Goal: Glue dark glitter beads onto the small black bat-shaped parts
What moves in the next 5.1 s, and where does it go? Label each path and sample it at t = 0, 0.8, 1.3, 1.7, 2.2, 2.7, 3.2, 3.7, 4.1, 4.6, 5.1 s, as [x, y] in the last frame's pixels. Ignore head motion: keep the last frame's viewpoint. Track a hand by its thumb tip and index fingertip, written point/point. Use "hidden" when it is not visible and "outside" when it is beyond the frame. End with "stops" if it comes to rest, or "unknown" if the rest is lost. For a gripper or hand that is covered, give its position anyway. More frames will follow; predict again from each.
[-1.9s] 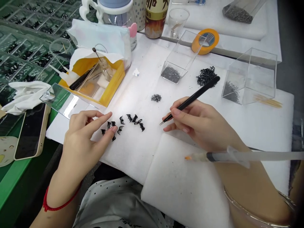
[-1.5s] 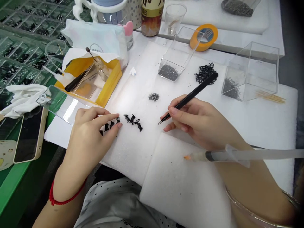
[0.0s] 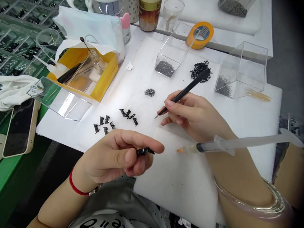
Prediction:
black tweezers: [182, 93] [183, 92] [184, 93] [183, 93] [182, 93] [202, 85] [189, 87] [191, 87] [190, 85] stops
small black bat-shaped part: [145, 151] [146, 143] [147, 145] [95, 120] [98, 120] [100, 120] stops
small black bat-shaped part: [123, 113] [123, 113] [123, 113] [123, 113] [123, 113] [122, 113] [167, 147] [165, 146] stops
left hand: [145, 154]/[160, 145] [156, 151]/[146, 140] [158, 155]/[146, 142] [102, 124]/[98, 116] [111, 115]/[113, 104] [120, 114]/[119, 112] [164, 150]/[173, 145] [161, 149]/[173, 143] [160, 151]/[171, 144] [160, 148]/[172, 143] [161, 149]/[171, 145]
right hand: [163, 102]/[167, 102] [163, 101]/[167, 102] [163, 102]/[166, 103] [162, 101]/[165, 105] [162, 100]/[165, 104] [170, 91]/[174, 91] [162, 93]/[165, 94] stops

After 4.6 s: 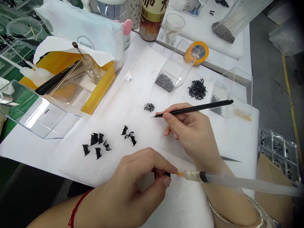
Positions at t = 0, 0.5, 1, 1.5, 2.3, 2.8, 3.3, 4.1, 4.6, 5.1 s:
black tweezers: [192, 109] [192, 109] [191, 109] [189, 109] [196, 122] [200, 121] [200, 123] [210, 125] [213, 127] [214, 126]
small black bat-shaped part: [167, 174] [167, 174] [166, 173] [165, 173] [153, 154] stops
left hand: [163, 178]/[177, 175] [164, 179]/[175, 177] [162, 176]/[172, 172] [163, 177]/[172, 173] [153, 154]/[162, 149] [152, 155]/[160, 150] [151, 155]/[157, 151] [152, 155]/[154, 151] stops
right hand: [164, 111]/[165, 113] [163, 112]/[165, 113] [165, 112]/[167, 114] [163, 112]/[165, 113] [170, 138]/[174, 134] [169, 139]/[173, 135] [170, 135]/[175, 133] [174, 140]/[181, 138] [175, 143]/[179, 139] [176, 141]/[181, 140]

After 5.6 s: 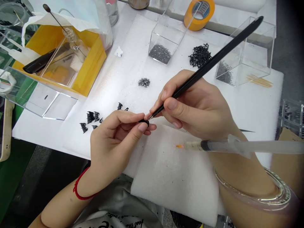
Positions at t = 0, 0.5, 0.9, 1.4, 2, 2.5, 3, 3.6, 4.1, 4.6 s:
black tweezers: [206, 68] [207, 67] [210, 67] [213, 66] [226, 65] [220, 79] [217, 79] [222, 76] [225, 79] hidden
small black bat-shaped part: [144, 122] [144, 121] [143, 121] [143, 121] [143, 122] [141, 121] [141, 121] [140, 122] [141, 126] [116, 96]
left hand: [147, 126]/[146, 118] [146, 126]/[145, 117] [146, 125]/[144, 118] [145, 125]/[144, 119] [145, 125]/[146, 118] [144, 123]/[143, 115] [145, 124]/[143, 116] [143, 124]/[144, 117] [142, 120]/[148, 117] [114, 92]/[109, 83]
right hand: [165, 101]/[172, 101] [164, 104]/[170, 99] [164, 108]/[167, 99] [165, 110]/[169, 101] [168, 105]/[179, 99] [166, 113]/[173, 106] [164, 111]/[171, 108] [167, 112]/[179, 102] [171, 107]/[185, 98] [192, 116]/[202, 105]

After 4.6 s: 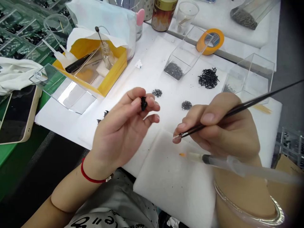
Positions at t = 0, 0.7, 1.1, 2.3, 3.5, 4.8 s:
black tweezers: [237, 109] [206, 91] [202, 92] [201, 74] [202, 72] [203, 73]
small black bat-shaped part: [143, 103] [141, 121] [152, 133] [150, 131] stops
left hand: [141, 100]/[143, 94] [140, 119]/[143, 114] [151, 130]/[157, 132] [148, 134]/[156, 129] [149, 133]/[155, 127] [149, 134]/[156, 127]
right hand: [201, 128]/[211, 121] [175, 92]/[176, 94] [169, 94]/[170, 95] [169, 86]/[174, 86] [171, 84]/[175, 87] [172, 86]/[175, 87]

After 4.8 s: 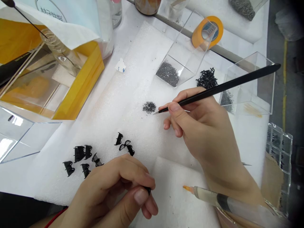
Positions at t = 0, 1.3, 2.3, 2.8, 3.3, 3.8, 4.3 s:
small black bat-shaped part: [147, 190] [134, 168] [134, 170] [134, 170] [134, 170] [134, 171] [136, 173]
left hand: [144, 187]/[156, 187] [135, 172]/[140, 157] [136, 175]/[139, 163] [133, 174]/[138, 165] [136, 174]/[142, 164] [136, 174]/[140, 165] [138, 175]/[140, 167]
right hand: [170, 102]/[174, 104] [156, 149]/[162, 150] [152, 156]/[157, 158] [158, 152]/[165, 154] [157, 154]/[163, 157] [153, 149]/[162, 153] [156, 152]/[165, 152]

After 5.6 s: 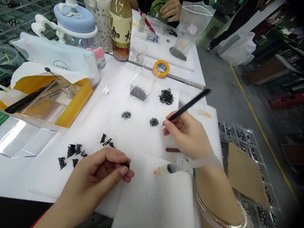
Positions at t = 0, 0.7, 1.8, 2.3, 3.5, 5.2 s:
black tweezers: [187, 106] [185, 114] [182, 112] [181, 112] [164, 126] [166, 125]
small black bat-shaped part: [125, 165] [126, 165] [127, 166] [127, 166] [134, 150] [135, 153]
left hand: [128, 167]/[127, 164] [127, 167]/[127, 162] [126, 168]/[130, 163] [125, 170]/[129, 165] [138, 150]/[134, 148] [138, 156]/[138, 152]
right hand: [162, 120]/[165, 121] [158, 120]/[160, 121] [156, 119]/[158, 120] [157, 119]/[159, 121] [142, 135]/[152, 135] [146, 136]/[151, 132]

